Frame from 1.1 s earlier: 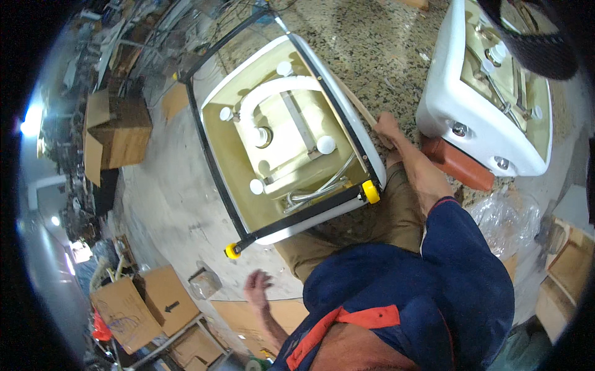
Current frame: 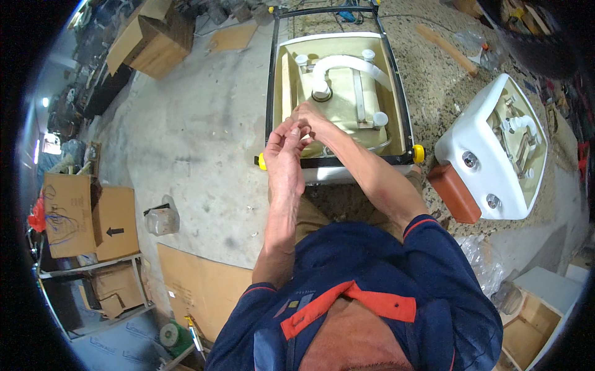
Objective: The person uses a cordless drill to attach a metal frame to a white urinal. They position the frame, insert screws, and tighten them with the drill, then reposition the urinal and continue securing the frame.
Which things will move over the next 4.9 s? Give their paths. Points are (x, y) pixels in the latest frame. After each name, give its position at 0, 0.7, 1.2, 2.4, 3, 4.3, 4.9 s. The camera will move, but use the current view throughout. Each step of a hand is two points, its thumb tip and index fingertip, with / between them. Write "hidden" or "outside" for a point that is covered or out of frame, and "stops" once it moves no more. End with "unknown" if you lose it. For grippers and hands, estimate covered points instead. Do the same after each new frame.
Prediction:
light wooden strip: (286, 95) (279, 103) (283, 114) (281, 108) (280, 101) (268, 102) (270, 96)
black metal frame with yellow wheels: (335, 93) (335, 93) (335, 93) (335, 93) (335, 93) (336, 115) (335, 106)
left hand: (295, 129)/(294, 121) (281, 116)/(293, 109) (281, 132)/(288, 126) (280, 103)/(281, 98) (279, 103)/(282, 97) (252, 93)/(262, 89) (255, 93)/(262, 87)
right hand: (288, 119)/(291, 123) (281, 109)/(287, 109) (281, 92)/(286, 93) (281, 91)/(281, 89) (281, 87)/(281, 88) (420, 297)/(419, 299) (427, 259)/(431, 258)

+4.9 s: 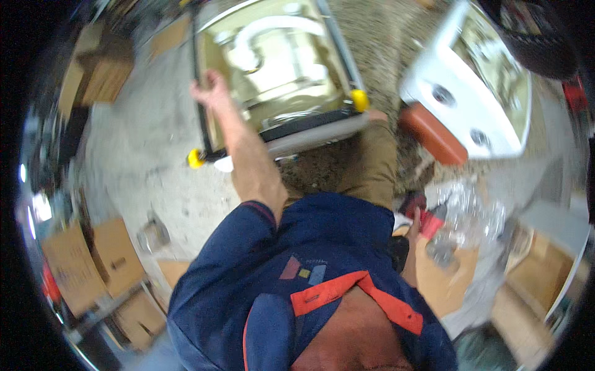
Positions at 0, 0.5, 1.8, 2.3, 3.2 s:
light wooden strip: (206, 83) (212, 101) (214, 87) (208, 84) hidden
red cordless drill: (423, 216) (448, 233) outside (240, 8) (223, 16)
black metal frame with yellow wheels: (274, 72) (277, 70) (295, 78) (294, 82) (291, 73)
white ceramic urinal with drain hose: (277, 76) (277, 76) (273, 76) (270, 81) (266, 82)
left hand: (189, 86)/(196, 78) (195, 82)/(204, 71) (199, 83)/(209, 73) (199, 77)/(207, 70) (201, 74)/(202, 66)
right hand: (419, 212)/(424, 209) (446, 231)/(453, 225) (275, 12)/(267, 3) (244, 24)/(244, 18) (230, 28)/(232, 23)

